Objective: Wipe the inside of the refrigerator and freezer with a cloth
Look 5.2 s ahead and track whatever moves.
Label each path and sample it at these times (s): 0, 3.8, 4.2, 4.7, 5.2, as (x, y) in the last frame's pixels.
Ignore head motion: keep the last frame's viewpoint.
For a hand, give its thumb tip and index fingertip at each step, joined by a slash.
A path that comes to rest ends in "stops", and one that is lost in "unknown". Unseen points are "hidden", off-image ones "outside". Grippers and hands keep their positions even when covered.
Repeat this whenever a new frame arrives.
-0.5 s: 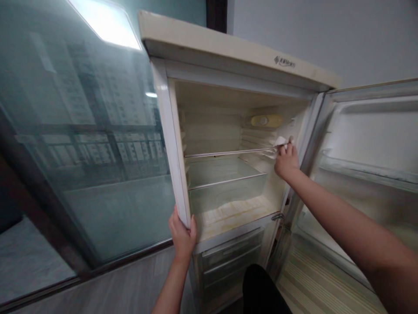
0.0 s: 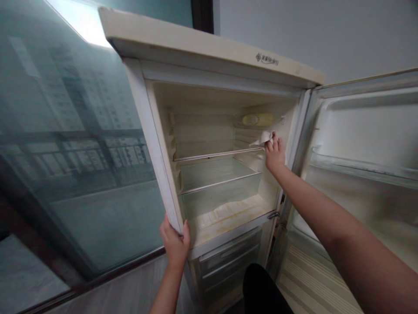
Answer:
white cloth: (266, 138) hidden (209, 186) (245, 179) (246, 179)

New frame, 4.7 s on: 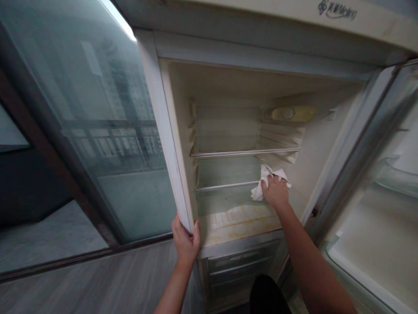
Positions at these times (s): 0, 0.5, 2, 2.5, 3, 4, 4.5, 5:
white cloth: (268, 182) (269, 183) hidden hidden (284, 198) (212, 219) (197, 201) (204, 207)

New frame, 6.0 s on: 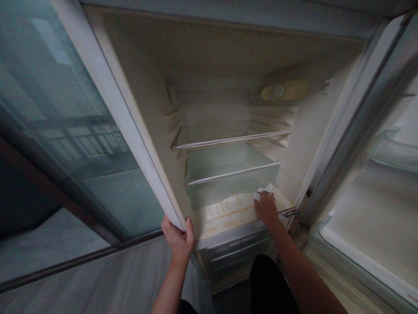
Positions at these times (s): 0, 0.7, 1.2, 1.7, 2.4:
white cloth: (264, 192) (244, 194) (245, 199) (264, 226) (259, 233)
clear plastic crisper drawer: (232, 183) (232, 183) (234, 187) (244, 207) (244, 220)
left hand: (189, 219)/(166, 212) (189, 220)/(167, 212) (190, 220)/(169, 210) (174, 229)/(179, 223) (190, 233)/(185, 221)
right hand: (256, 200)/(258, 195) (248, 186)/(247, 189) (247, 188)/(240, 193) (267, 215)/(262, 213) (260, 227)/(253, 218)

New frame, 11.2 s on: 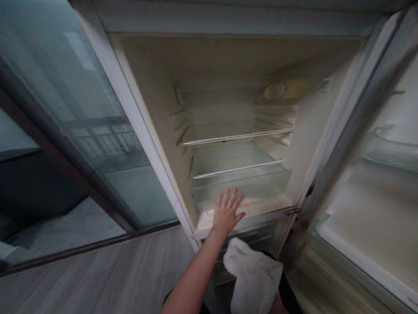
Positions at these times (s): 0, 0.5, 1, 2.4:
white cloth: hidden hidden (216, 208) (223, 200)
left hand: (245, 214)/(242, 194) (229, 217)/(227, 202) (195, 256)/(198, 249) (207, 237)/(182, 225)

